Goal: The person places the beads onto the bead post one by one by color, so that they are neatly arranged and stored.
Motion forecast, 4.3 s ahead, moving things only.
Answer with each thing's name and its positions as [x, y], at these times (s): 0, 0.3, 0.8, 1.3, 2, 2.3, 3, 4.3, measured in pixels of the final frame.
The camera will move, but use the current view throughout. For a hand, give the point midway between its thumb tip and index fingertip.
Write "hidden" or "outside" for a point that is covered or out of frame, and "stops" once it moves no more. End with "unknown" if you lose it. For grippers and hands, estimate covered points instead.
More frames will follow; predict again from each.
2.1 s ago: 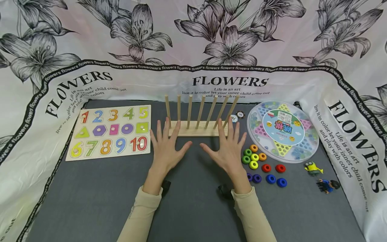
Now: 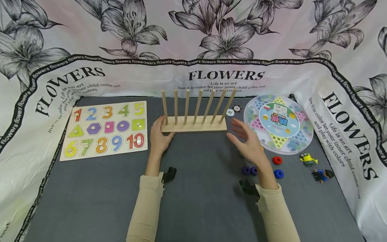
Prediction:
yellow wooden ring bead: [251, 158] [251, 158] [251, 158] [251, 158] [251, 157] [251, 157] [243, 143] [162, 87]
right hand: [233, 127] [245, 132] [255, 145] [256, 153] [255, 154] [254, 154] [246, 143] [165, 87]

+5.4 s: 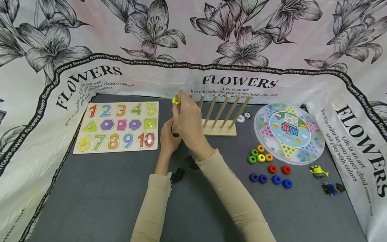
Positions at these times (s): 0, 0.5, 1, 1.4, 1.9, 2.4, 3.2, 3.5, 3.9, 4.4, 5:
yellow wooden ring bead: [176, 101] [176, 109] [177, 117] [177, 124] stops
yellow wooden ring bead: [261, 158] [261, 158] [261, 158] [261, 158] [261, 158] [261, 158] [261, 158] [262, 157] [261, 158] [261, 156] [243, 136]
right hand: [179, 98] [180, 112] [183, 122] [185, 126] [214, 130] [240, 134] [268, 151] [267, 154] [264, 156] [266, 155] [248, 136]

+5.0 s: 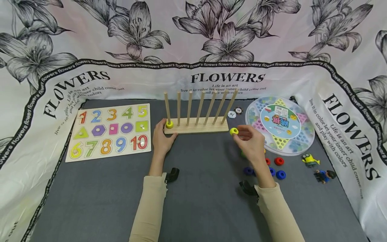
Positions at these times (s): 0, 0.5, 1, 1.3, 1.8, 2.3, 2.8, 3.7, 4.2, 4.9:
yellow wooden ring bead: [233, 132] [214, 125] [199, 119] [188, 114] [170, 98] [165, 92] [166, 106] [169, 123] stops
right hand: [238, 131] [218, 124] [203, 118] [191, 113] [174, 98] [167, 93] [167, 108] [178, 127] [214, 133] [252, 150]

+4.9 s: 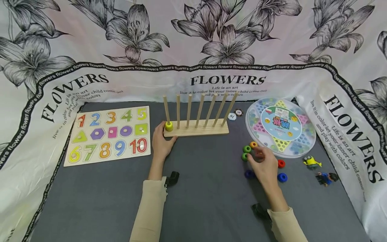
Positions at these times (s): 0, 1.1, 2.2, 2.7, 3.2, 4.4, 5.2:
green wooden ring bead: [245, 157] [241, 149] [179, 100] [178, 94] [178, 108] [178, 128] [178, 128]
right hand: [254, 151] [242, 148] [183, 100] [180, 94] [179, 108] [218, 133] [250, 148]

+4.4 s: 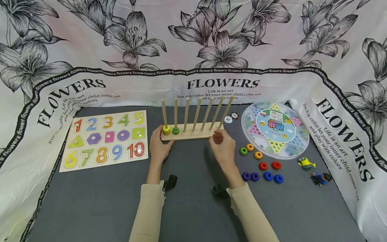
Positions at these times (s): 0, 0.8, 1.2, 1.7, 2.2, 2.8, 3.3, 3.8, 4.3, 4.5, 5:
green wooden ring bead: [243, 151] [244, 150] [242, 148] [201, 115] [174, 97] [173, 105] [174, 121] [174, 127] stops
right hand: [215, 134] [246, 149] [242, 147] [205, 115] [177, 96] [175, 103] [177, 121] [178, 128] [193, 129] [209, 129] [250, 137]

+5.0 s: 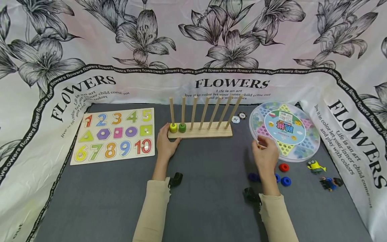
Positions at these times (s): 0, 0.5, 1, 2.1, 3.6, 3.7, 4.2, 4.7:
orange wooden ring bead: [257, 148] [257, 148] [256, 147] [239, 132] [194, 98] [194, 101] [192, 114] [192, 125]
right hand: [258, 138] [263, 148] [260, 149] [241, 131] [197, 99] [197, 101] [195, 114] [195, 125]

